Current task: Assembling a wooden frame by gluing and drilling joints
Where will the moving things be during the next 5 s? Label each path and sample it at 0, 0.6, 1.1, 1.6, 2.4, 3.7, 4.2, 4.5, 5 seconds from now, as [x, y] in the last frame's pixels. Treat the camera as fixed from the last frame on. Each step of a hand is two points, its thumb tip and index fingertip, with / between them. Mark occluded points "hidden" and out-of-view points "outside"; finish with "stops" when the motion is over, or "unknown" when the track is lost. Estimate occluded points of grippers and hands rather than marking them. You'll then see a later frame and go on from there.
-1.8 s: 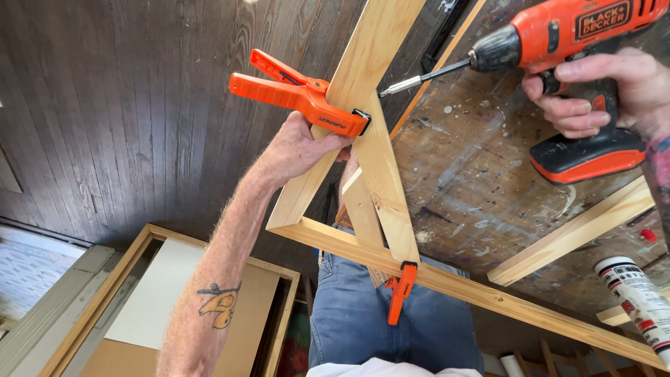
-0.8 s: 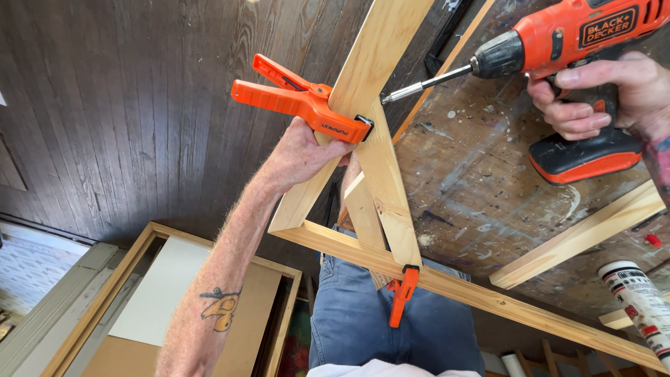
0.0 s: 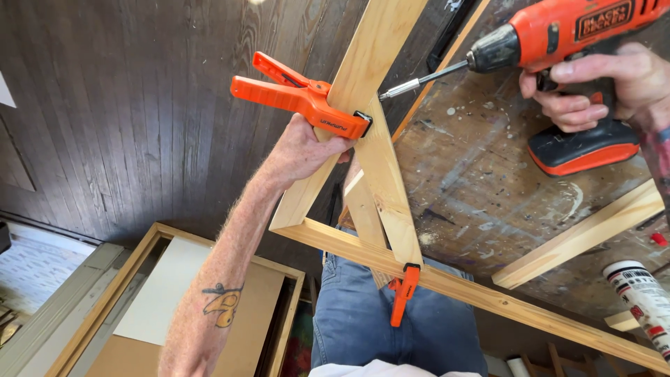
orange and black cordless drill: [584, 42] [604, 238] [550, 285] [547, 281] [551, 267] [548, 259] outside [640, 267] [626, 260]
wooden frame with corner brace: [288, 226] [305, 238] [295, 231] [291, 230] [292, 232] [291, 234] [289, 243] stops
left hand: [353, 139]/[353, 140] [351, 143]/[314, 108] [404, 263]/[358, 241] [400, 258]/[350, 234] [402, 258]/[348, 234] [399, 258]/[348, 237] [373, 268]/[351, 246] [371, 284]/[363, 272] [343, 301]/[349, 294]
right hand: [561, 76]/[532, 95] [583, 259]/[550, 253] [537, 299]/[516, 300] [533, 293]/[514, 295] [537, 284]/[524, 284] [531, 275]/[517, 276] [603, 317]/[617, 272] [568, 236]/[620, 235] [562, 235]/[596, 223]

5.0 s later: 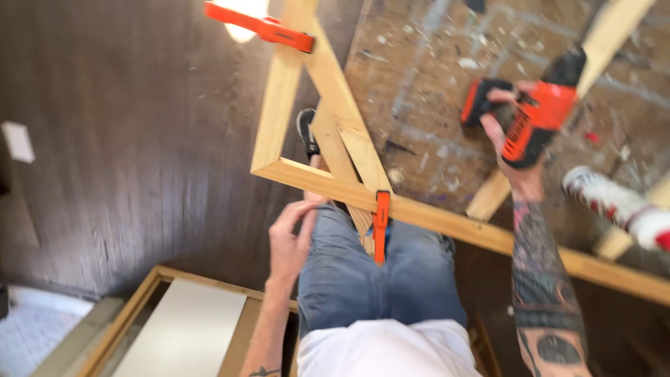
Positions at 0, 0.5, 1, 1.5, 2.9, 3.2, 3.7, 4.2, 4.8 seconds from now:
orange and black cordless drill: [536, 113] [500, 159] [494, 169] [477, 174] stops
orange spring clamp: [264, 27] [264, 27] [264, 27] [255, 24] [189, 107] [239, 101] outside outside outside
orange spring clamp: [381, 224] [381, 224] [381, 224] [371, 214] [333, 268] [350, 248] [426, 57] [417, 57] [417, 57]
wooden frame with corner brace: [266, 167] [266, 167] [266, 167] [266, 167] [266, 167] [266, 167] [266, 167] [266, 167] [254, 160]
left hand: [314, 211]/[319, 206] [229, 173]/[246, 173] [240, 127]/[238, 104] [229, 45]/[232, 13] [168, 139]/[184, 116] [236, 128]/[229, 93] outside [300, 103]/[342, 82] [298, 83]/[337, 82]
right hand: [489, 118]/[507, 94] [464, 150]/[494, 138] [453, 152]/[468, 140] [361, 231]/[377, 217] [312, 277]/[333, 264] [330, 254]/[359, 238] [401, 60]/[435, 79] [339, 225]/[349, 236] [337, 197]/[341, 197]

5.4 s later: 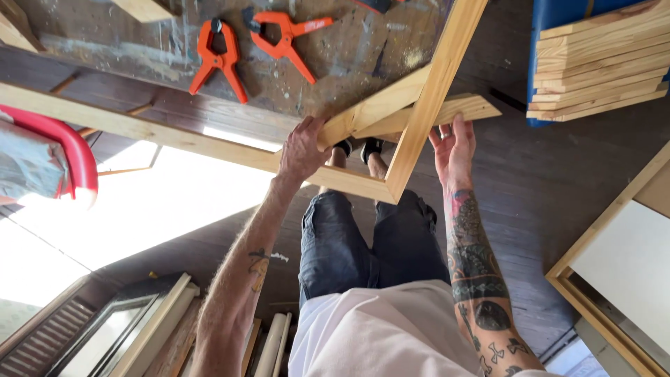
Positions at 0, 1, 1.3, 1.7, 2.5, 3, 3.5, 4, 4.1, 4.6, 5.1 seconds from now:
wooden frame with corner brace: [392, 193] [390, 192] [391, 193] [396, 192] [377, 197] [379, 196] [381, 194] [383, 189] stops
left hand: [329, 149]/[328, 120] [266, 167]/[289, 148] [277, 176]/[304, 153] [289, 185]/[262, 182] [334, 176]/[301, 157] [359, 203]/[334, 171] [347, 186]/[325, 156] [321, 151]/[308, 128] stops
right hand: [457, 117]/[459, 113] [429, 158]/[423, 159] [426, 156]/[422, 157] [417, 158]/[415, 161] [412, 159]/[411, 166] [414, 159]/[415, 165] [425, 133]/[433, 117] [408, 108]/[430, 67] [408, 109]/[428, 70] [405, 122]/[420, 83] [416, 118]/[423, 86]

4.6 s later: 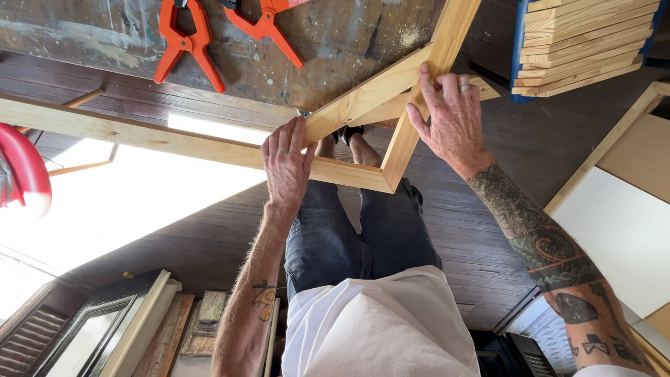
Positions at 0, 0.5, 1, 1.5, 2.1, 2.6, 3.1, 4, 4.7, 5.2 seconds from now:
left hand: [315, 142]/[302, 118] [317, 142]/[302, 119] [317, 140]/[303, 116] [316, 140]/[302, 116] [436, 35]/[431, 43] [448, 9]/[439, 58] [436, 11]/[415, 64] [404, 115]/[436, 72] [400, 113]/[429, 68] [424, 110]/[437, 58]
right hand: [407, 107]/[424, 65] [418, 103]/[425, 68] [419, 100]/[425, 60] [404, 125]/[413, 98] [423, 146]/[431, 144] [415, 149]/[423, 146] [412, 150]/[422, 145] [412, 147]/[421, 142] stops

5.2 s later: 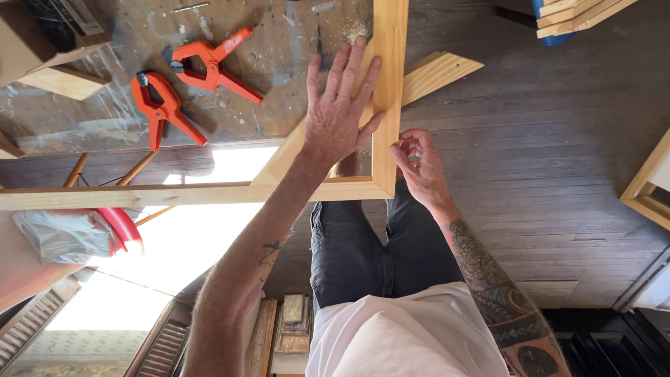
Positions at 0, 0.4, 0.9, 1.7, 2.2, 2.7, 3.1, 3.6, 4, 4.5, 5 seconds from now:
wooden frame with corner brace: [383, 188] [383, 189] [367, 179] stops
left hand: [388, 112]/[378, 58] [388, 122]/[367, 80] [388, 125]/[366, 62] [534, 317]/[560, 291] outside outside outside outside outside outside outside
right hand: [393, 149]/[400, 138] [392, 149]/[399, 139] [399, 157]/[405, 149] [513, 324]/[524, 305] outside outside outside outside outside outside outside

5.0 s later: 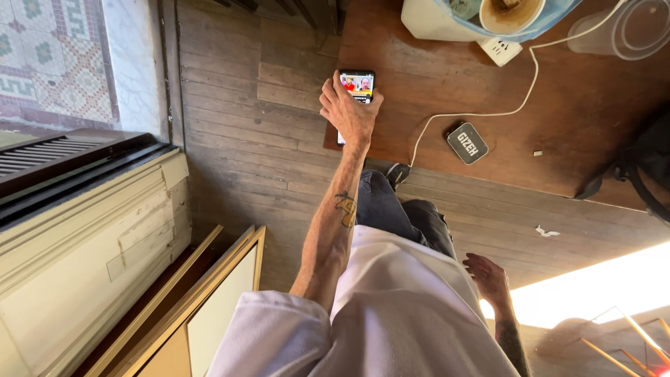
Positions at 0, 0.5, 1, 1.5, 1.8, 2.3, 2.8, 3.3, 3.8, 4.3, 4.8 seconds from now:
left hand: [376, 94]/[335, 74] [376, 96]/[331, 73] [406, 161]/[425, 134] outside outside outside outside outside outside outside outside
right hand: [473, 266]/[466, 255] [461, 261]/[462, 255] [450, 269]/[449, 262] outside outside outside outside outside outside outside outside

